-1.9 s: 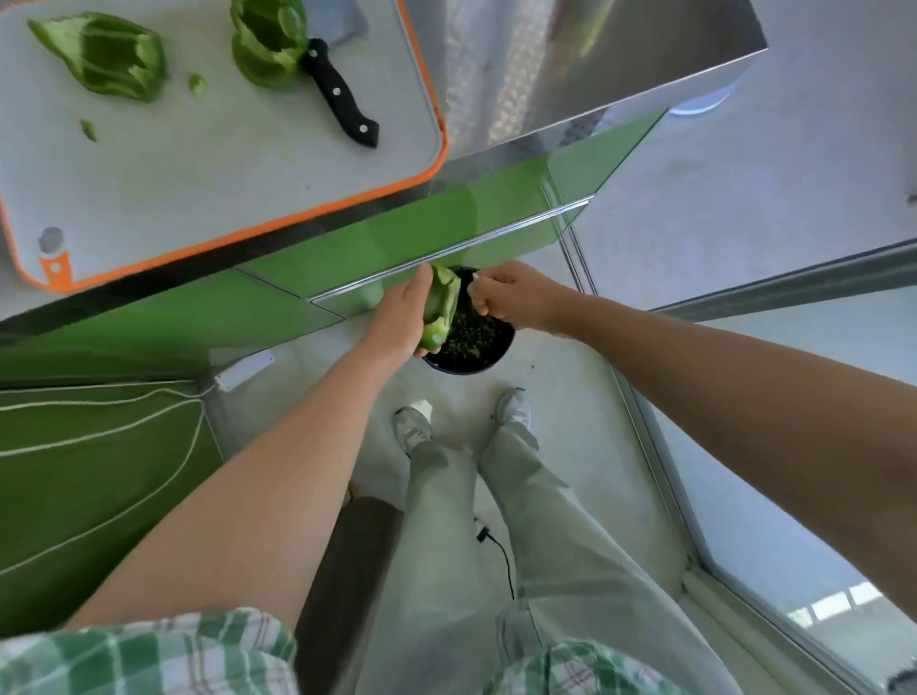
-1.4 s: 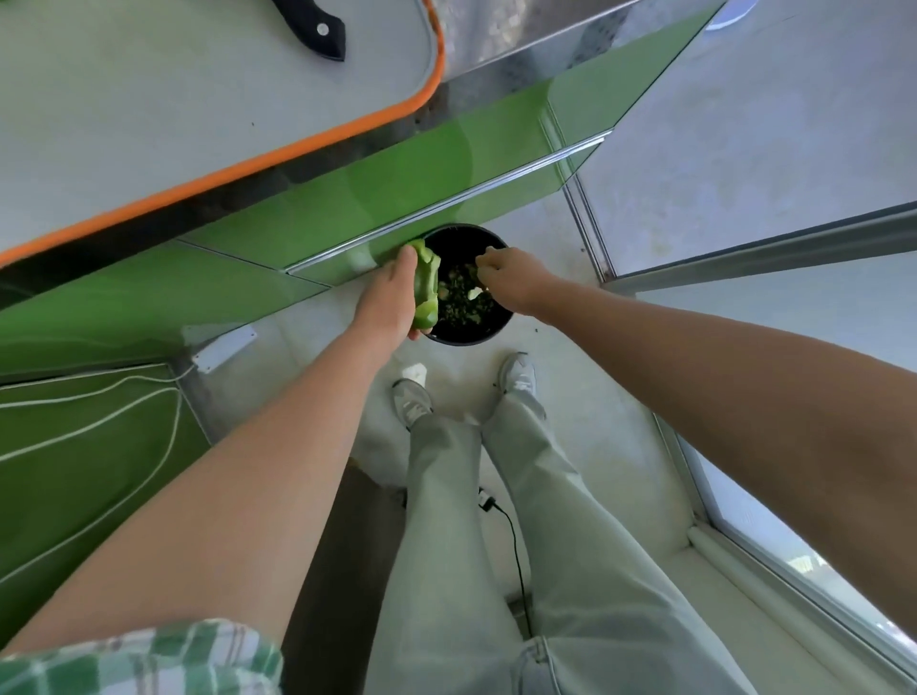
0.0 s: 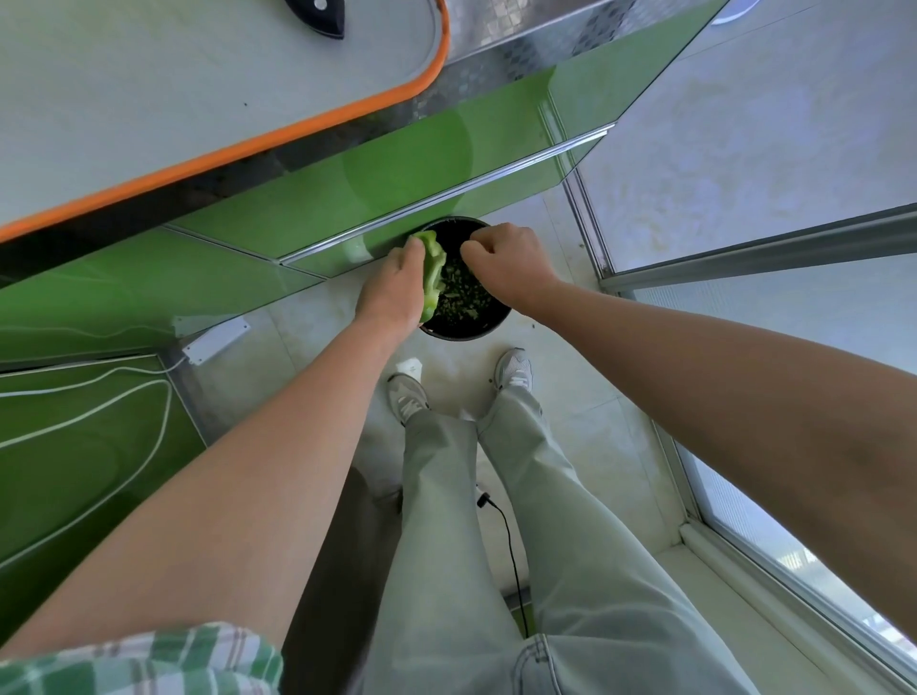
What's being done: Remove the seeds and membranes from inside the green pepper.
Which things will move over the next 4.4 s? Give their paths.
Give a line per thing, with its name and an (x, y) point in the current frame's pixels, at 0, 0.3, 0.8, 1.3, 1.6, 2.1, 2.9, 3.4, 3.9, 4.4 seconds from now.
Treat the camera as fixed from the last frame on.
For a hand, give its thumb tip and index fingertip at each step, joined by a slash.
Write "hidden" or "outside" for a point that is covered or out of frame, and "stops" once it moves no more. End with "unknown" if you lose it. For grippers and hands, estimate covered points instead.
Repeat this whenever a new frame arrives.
green pepper piece: (430, 275) (432, 279) (448, 284) (428, 284) (425, 281) (445, 278) (426, 270) (447, 266) (434, 264) (442, 267)
left hand: (417, 232)/(434, 260) (419, 241)/(440, 274) (432, 258)/(450, 285) (417, 261)/(433, 286) (409, 268)/(428, 268) (435, 275)/(448, 261) (404, 263)/(420, 254) (425, 255)/(448, 246) (408, 253)/(431, 254) (422, 258)/(443, 253)
right hand: (474, 251)/(489, 267) (473, 257)/(462, 238) (449, 249)/(456, 252) (470, 253)/(472, 262) (442, 279)/(454, 287) (447, 288)/(459, 296) (467, 256)/(465, 271) (447, 261)/(466, 263) (470, 252)/(471, 258) (448, 259)/(464, 264)

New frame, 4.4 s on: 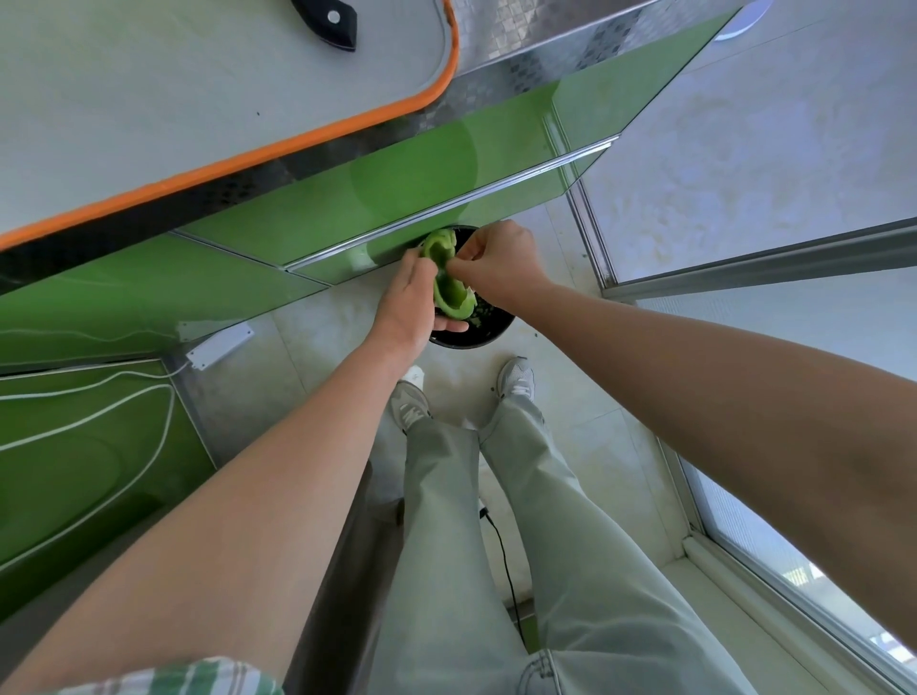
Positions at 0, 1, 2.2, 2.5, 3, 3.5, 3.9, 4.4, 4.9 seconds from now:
green pepper piece: (447, 275) (454, 289) (441, 289) (432, 284) (424, 293) (418, 279) stops
left hand: (428, 265)/(448, 261) (438, 273)/(458, 274) (423, 275)/(443, 286) (415, 279)/(435, 275) (401, 282)/(429, 284) (416, 281)/(419, 254) (431, 284)/(426, 253) (416, 286)/(417, 258) (414, 280)/(418, 246)
right hand: (454, 267)/(469, 272) (462, 270)/(470, 273) (471, 276)/(477, 281) (477, 257)/(456, 259) (449, 265)/(452, 273) (465, 273)/(449, 275) (443, 303)/(450, 314) (450, 311)/(452, 317) (445, 286)/(448, 296)

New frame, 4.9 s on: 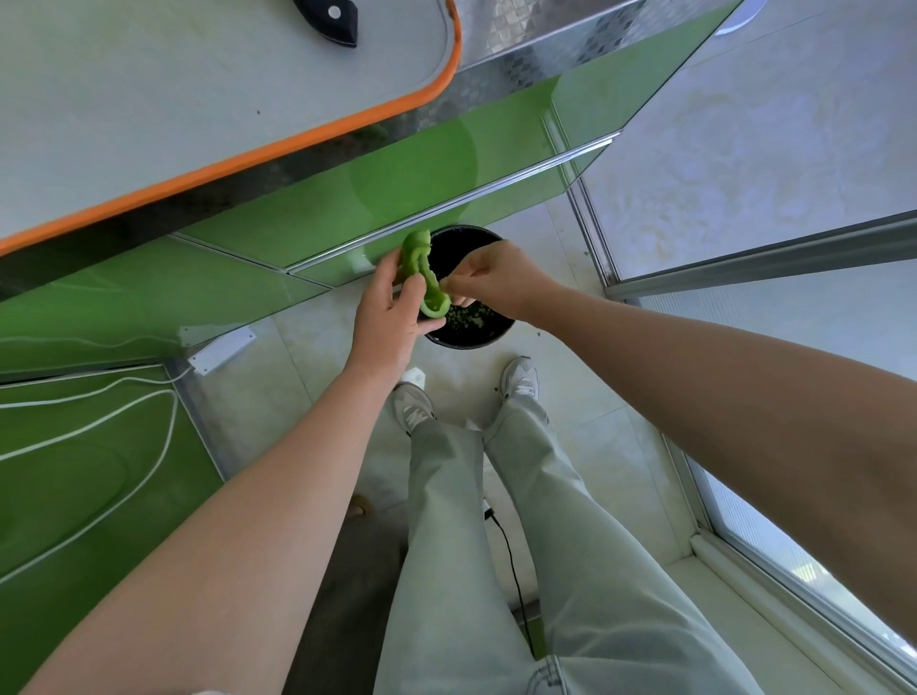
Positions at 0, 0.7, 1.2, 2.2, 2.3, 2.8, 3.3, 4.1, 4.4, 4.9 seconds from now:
green pepper piece: (423, 274) (428, 269) (444, 272) (425, 272) (428, 270) (441, 271) (443, 267) stops
left hand: (417, 280)/(421, 245) (418, 274)/(426, 244) (436, 279)/(448, 242) (428, 274)/(429, 239) (430, 274)/(433, 238) (436, 269)/(447, 242) (445, 258)/(446, 238) (434, 247)/(451, 256) (445, 256)/(451, 231) (431, 250)/(438, 234)
right hand: (449, 286)/(452, 295) (483, 279)/(476, 282) (444, 305)/(459, 307) (463, 276)/(448, 279) (454, 270)/(442, 273) (449, 290)/(463, 285) (467, 258)/(459, 272) (454, 315)/(439, 298) (472, 297)/(462, 284) (444, 274)/(455, 263)

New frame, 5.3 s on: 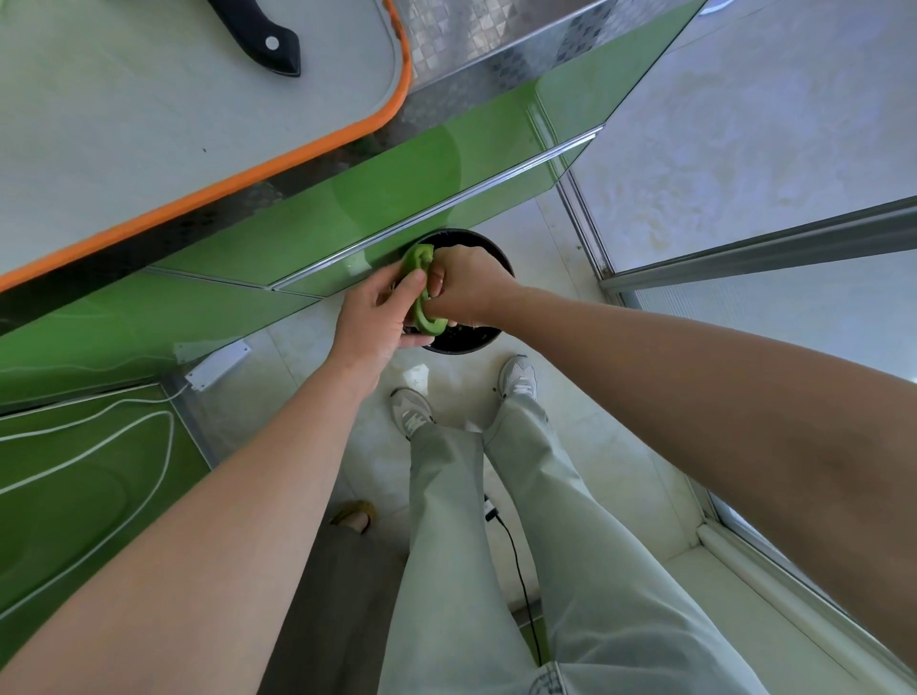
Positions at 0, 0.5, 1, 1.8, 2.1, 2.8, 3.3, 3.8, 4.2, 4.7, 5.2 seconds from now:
green pepper piece: (421, 288) (413, 293) (416, 292) (420, 285) (419, 288) (407, 299) (431, 287) (427, 291) (448, 298) (424, 306) (419, 303)
left hand: (421, 275)/(425, 263) (401, 276)/(416, 285) (403, 276)/(419, 284) (411, 267)/(423, 270) (403, 273)/(423, 284) (392, 286)/(409, 296) (425, 276)/(429, 265) (423, 277)/(425, 269) (437, 282)/(449, 283) (425, 283)/(434, 289) (416, 278)/(425, 279)
right hand: (426, 299)/(435, 295) (422, 283)/(434, 281) (457, 265)/(458, 260) (442, 270)/(453, 264) (442, 267)/(449, 268) (452, 280)/(435, 275) (464, 280)/(438, 267) (466, 266)/(444, 270) (491, 224)/(469, 236) (497, 211)/(468, 241) (495, 209)/(459, 253)

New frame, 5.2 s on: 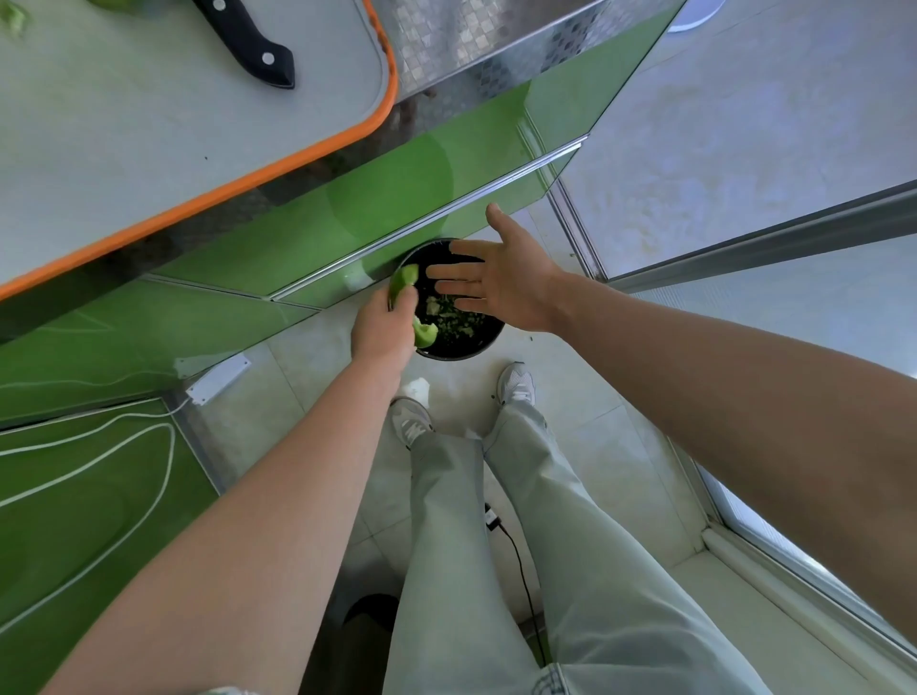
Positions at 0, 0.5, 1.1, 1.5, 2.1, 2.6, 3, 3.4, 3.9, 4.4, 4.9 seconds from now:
green pepper piece: (413, 305) (421, 292) (423, 303) (416, 307) (409, 311) (397, 305) (400, 278) (338, 222) outside outside outside
large lobed green pepper piece: (117, 4) (117, 4) (117, 4) (117, 4) (117, 4) (117, 4) (117, 4) (117, 4) (117, 4) outside outside
left hand: (409, 280)/(418, 282) (413, 281)/(425, 276) (399, 291)/(433, 297) (391, 292)/(422, 303) (384, 296)/(411, 303) (366, 295)/(398, 297) (357, 265)/(390, 264) (291, 206)/(322, 185) outside outside outside
right hand: (483, 213)/(451, 257) (471, 220)/(426, 272) (441, 253)/(443, 267) (425, 273)/(437, 271) (464, 273)/(454, 264) (436, 255)/(445, 273) (423, 245)/(423, 245) (436, 186)/(383, 191) outside outside outside

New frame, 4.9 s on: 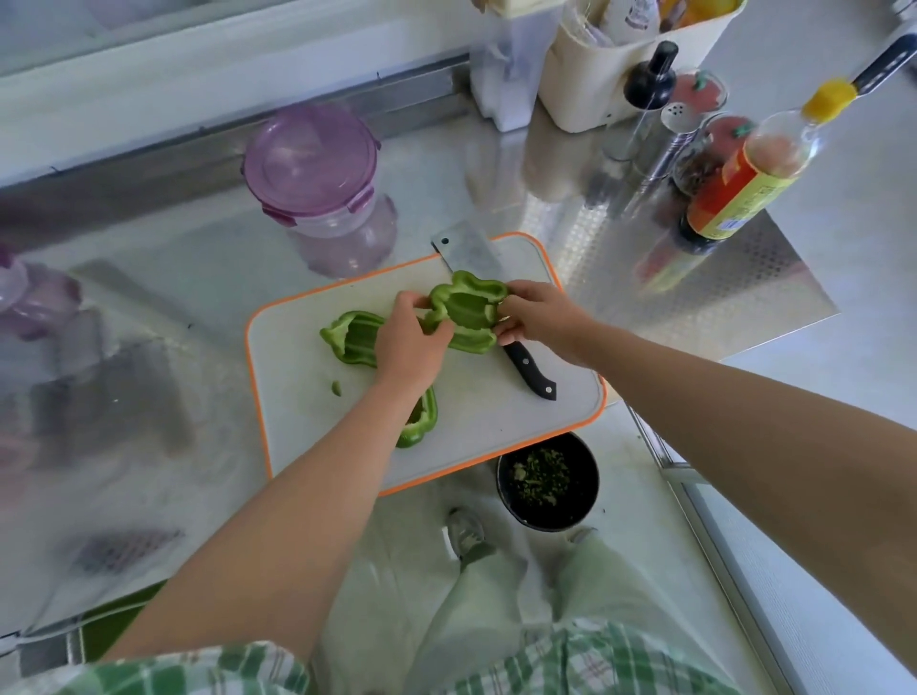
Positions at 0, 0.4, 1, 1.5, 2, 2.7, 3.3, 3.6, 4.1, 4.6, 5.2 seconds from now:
green pepper piece: (418, 416) (418, 416) (418, 416) (418, 416) (418, 416) (418, 416) (418, 416) (418, 416) (395, 374) (337, 368) (274, 362)
large lobed green pepper piece: (466, 310) (477, 314) (469, 323) (464, 338) (490, 365) (553, 459) (546, 440) (493, 364) (438, 313) (428, 317) (415, 319)
left hand: (451, 320)/(434, 305) (464, 323)/(444, 305) (463, 335)/(466, 331) (456, 342)/(467, 349) (478, 373)/(482, 373) (546, 480)/(542, 467) (537, 458)/(526, 439) (464, 358)/(458, 369) (419, 392)/(381, 349) (352, 357)/(315, 301) (362, 358)/(355, 303)
right hand: (501, 314)/(482, 308) (516, 320)/(502, 302) (504, 340)/(501, 337) (491, 361)/(496, 361) (553, 384)/(553, 382) (638, 486)/(628, 491) (575, 454)/(565, 415) (510, 370)/(511, 377) (457, 315)/(467, 325) (444, 317)/(454, 326) (429, 312)/(441, 325)

